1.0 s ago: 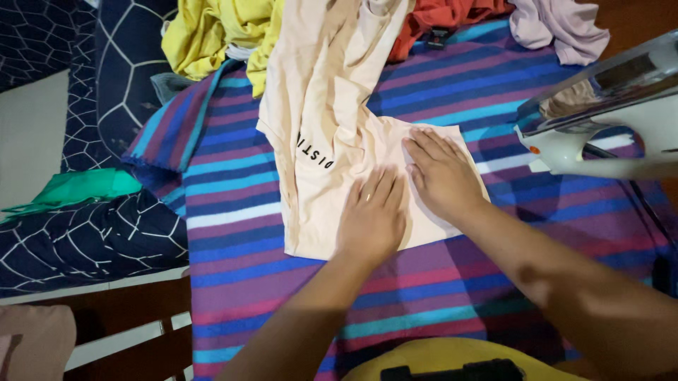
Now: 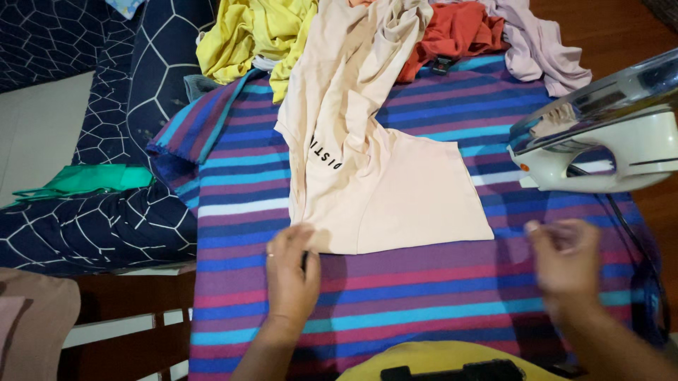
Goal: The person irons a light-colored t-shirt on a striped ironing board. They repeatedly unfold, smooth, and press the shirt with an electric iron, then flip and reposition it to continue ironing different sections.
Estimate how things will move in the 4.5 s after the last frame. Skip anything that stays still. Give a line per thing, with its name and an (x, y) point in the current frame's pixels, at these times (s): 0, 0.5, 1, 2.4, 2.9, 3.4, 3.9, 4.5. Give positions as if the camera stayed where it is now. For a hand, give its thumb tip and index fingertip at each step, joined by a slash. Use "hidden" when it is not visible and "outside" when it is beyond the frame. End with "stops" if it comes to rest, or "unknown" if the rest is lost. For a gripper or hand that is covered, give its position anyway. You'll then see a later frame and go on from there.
white electric iron: (599, 135) (588, 104) (454, 213) (383, 210) (372, 223) (416, 233) (479, 228) (434, 164)
left hand: (311, 251)/(310, 228) (305, 220)/(292, 215) (308, 218)/(294, 217) (298, 236)/(287, 215) (269, 238)/(267, 225) (323, 221)/(326, 202) (366, 253)/(361, 222) (366, 253)/(364, 222)
right hand: (533, 229)/(552, 222) (574, 146)/(602, 120) (445, 209)/(451, 173) (359, 210)/(369, 180) (361, 231)/(359, 197) (391, 238)/(397, 206) (484, 212)/(487, 174) (431, 134)/(445, 92)

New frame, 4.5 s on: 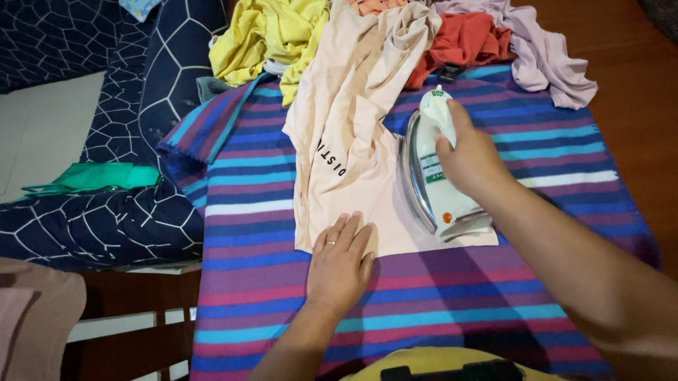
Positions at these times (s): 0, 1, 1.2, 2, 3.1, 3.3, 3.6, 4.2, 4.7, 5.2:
white electric iron: (441, 169) (434, 151) (443, 169) (479, 197) (422, 220) (408, 214) (384, 218) (402, 230) (427, 225) (408, 222)
left hand: (371, 256)/(370, 225) (370, 255)/(368, 225) (370, 255)/(368, 225) (369, 255)/(365, 224) (304, 237)/(293, 236) (296, 237)/(290, 237) (294, 237)/(289, 239) (292, 234)/(291, 233) (297, 205)/(290, 206) (287, 193)/(282, 194)
right hand: (438, 140)/(453, 99) (428, 127)/(432, 83) (441, 146)/(443, 103) (479, 171)/(489, 129) (412, 218)/(405, 185) (391, 203)/(396, 175) (367, 211)/(368, 182) (392, 232)/(380, 200) (419, 220)/(419, 188) (394, 218)/(395, 188)

